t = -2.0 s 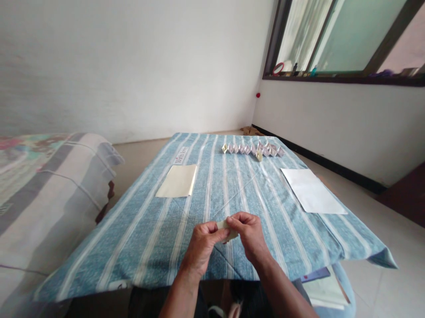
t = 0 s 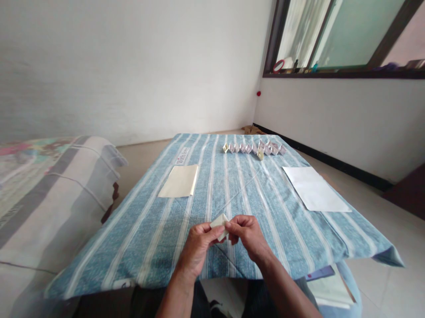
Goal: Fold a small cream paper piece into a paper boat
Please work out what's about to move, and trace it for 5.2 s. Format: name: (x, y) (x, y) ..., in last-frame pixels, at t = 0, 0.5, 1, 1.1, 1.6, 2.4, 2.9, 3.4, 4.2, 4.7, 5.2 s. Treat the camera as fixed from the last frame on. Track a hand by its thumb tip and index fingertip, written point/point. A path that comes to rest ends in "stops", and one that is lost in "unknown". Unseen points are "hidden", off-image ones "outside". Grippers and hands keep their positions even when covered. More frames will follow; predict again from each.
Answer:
small cream folded paper: (220, 225) (219, 226) (221, 227) (222, 227) (224, 227) (226, 236) (227, 236) (226, 230) (224, 218) stops
left hand: (226, 226)/(227, 230) (222, 223)/(224, 228) (218, 220)/(220, 220) (218, 220)/(220, 221) (220, 221)/(220, 223) (227, 225)/(226, 231) (227, 225)/(226, 230) (222, 220)/(221, 221) (212, 213)/(211, 214) (209, 213)/(206, 215) (209, 213)/(206, 214)
right hand: (225, 222)/(231, 235) (225, 221)/(230, 234) (227, 221)/(231, 231) (228, 221)/(232, 231) (230, 220)/(234, 230) (227, 225)/(229, 230) (229, 224)/(232, 230) (233, 219)/(236, 225) (239, 213)/(241, 220) stops

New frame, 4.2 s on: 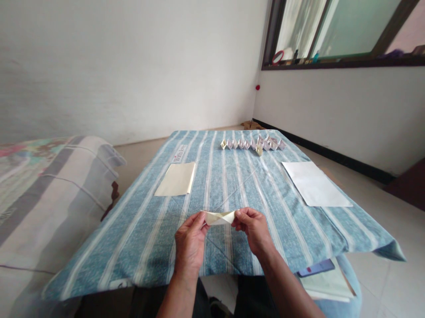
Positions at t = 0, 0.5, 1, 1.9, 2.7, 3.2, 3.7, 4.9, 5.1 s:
left hand: (207, 212)/(206, 214) (205, 212)/(202, 214) (205, 212)/(202, 213) (215, 216)/(217, 211) (208, 211)/(206, 215) (210, 208)/(210, 211) (213, 209)/(208, 209) (217, 211)/(208, 204) (219, 208)/(211, 201)
right hand: (235, 211)/(237, 219) (238, 209)/(240, 216) (237, 209)/(239, 217) (236, 214)/(235, 217) (241, 209)/(240, 215) (225, 213)/(225, 222) (227, 212)/(231, 223) (230, 218)/(222, 214) (229, 213)/(223, 215)

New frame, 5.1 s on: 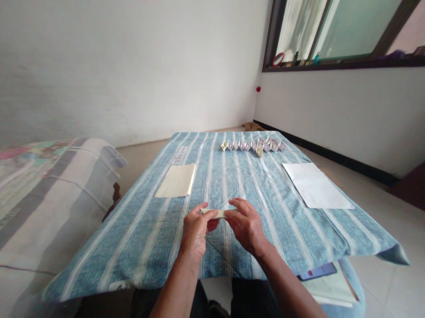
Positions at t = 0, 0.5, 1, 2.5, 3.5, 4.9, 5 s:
small cream folded paper: (220, 214) (224, 203) (223, 196) (222, 186) stops
left hand: (219, 210)/(211, 203) (219, 205)/(221, 200) (220, 198)/(224, 198) (219, 188)/(221, 190) stops
right hand: (229, 215)/(223, 216) (229, 206)/(225, 207) (228, 198)/(224, 201) (225, 185)/(222, 190) (224, 186)/(221, 190) (224, 187)/(224, 194) (224, 188)/(223, 193)

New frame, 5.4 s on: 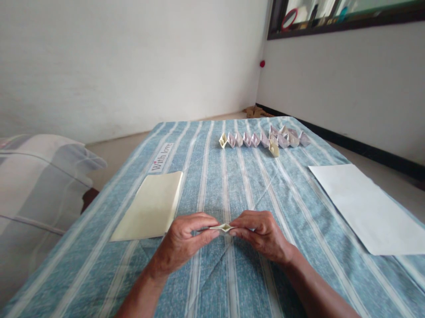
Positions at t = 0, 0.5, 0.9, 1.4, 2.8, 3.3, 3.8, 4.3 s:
small cream folded paper: (225, 228) (225, 224) (222, 219) (220, 214) (219, 228) (216, 225) (222, 214) (225, 216)
left hand: (217, 231)/(221, 230) (211, 228)/(216, 228) (207, 223)/(210, 218) (209, 216)/(208, 203) (211, 211)/(208, 204) (206, 208)/(205, 203) (208, 207)/(205, 203) (212, 213)/(214, 205)
right hand: (231, 232)/(225, 233) (232, 231)/(228, 229) (238, 223)/(233, 207) (233, 225)/(228, 214) (221, 238)/(229, 236) (228, 231)/(230, 240) (230, 218)/(230, 231) (232, 216)/(235, 229)

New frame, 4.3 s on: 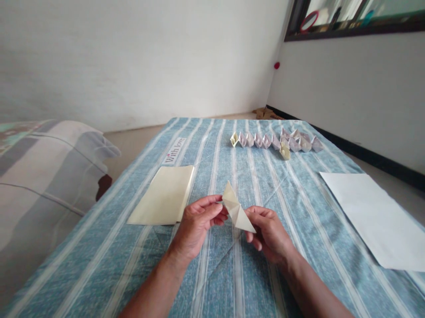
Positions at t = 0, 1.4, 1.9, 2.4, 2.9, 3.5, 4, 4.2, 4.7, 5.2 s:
left hand: (224, 206)/(225, 199) (231, 221)/(235, 220) (227, 212)/(228, 214) (231, 215)/(231, 218) (233, 218)/(232, 219) (233, 218)/(234, 217) (234, 219)/(235, 221) (235, 219)/(236, 222) (235, 220)/(235, 221) (234, 223)/(233, 219)
right hand: (243, 210)/(244, 224) (236, 220)/(239, 230) (239, 216)/(240, 222) (235, 219)/(237, 226) (234, 219)/(238, 230) (235, 219)/(243, 229) (235, 220)/(245, 232) (234, 221)/(244, 233) (233, 223)/(237, 232) (246, 211)/(247, 213)

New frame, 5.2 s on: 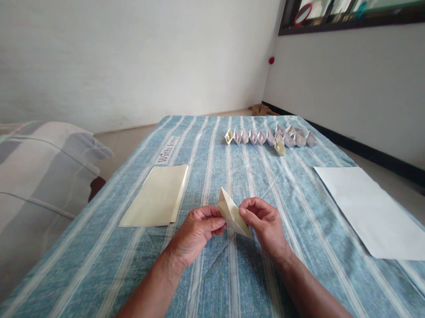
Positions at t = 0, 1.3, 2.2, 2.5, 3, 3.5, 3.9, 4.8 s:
left hand: (228, 222)/(227, 218) (227, 216)/(225, 210) (222, 211)/(221, 204) (224, 212)/(221, 206) stops
right hand: (239, 210)/(241, 211) (233, 217)/(233, 225) (232, 224)/(231, 210) (231, 226)/(227, 212) (233, 225)/(225, 216) (234, 224)/(227, 216) (235, 224)/(227, 217) (233, 225)/(221, 219)

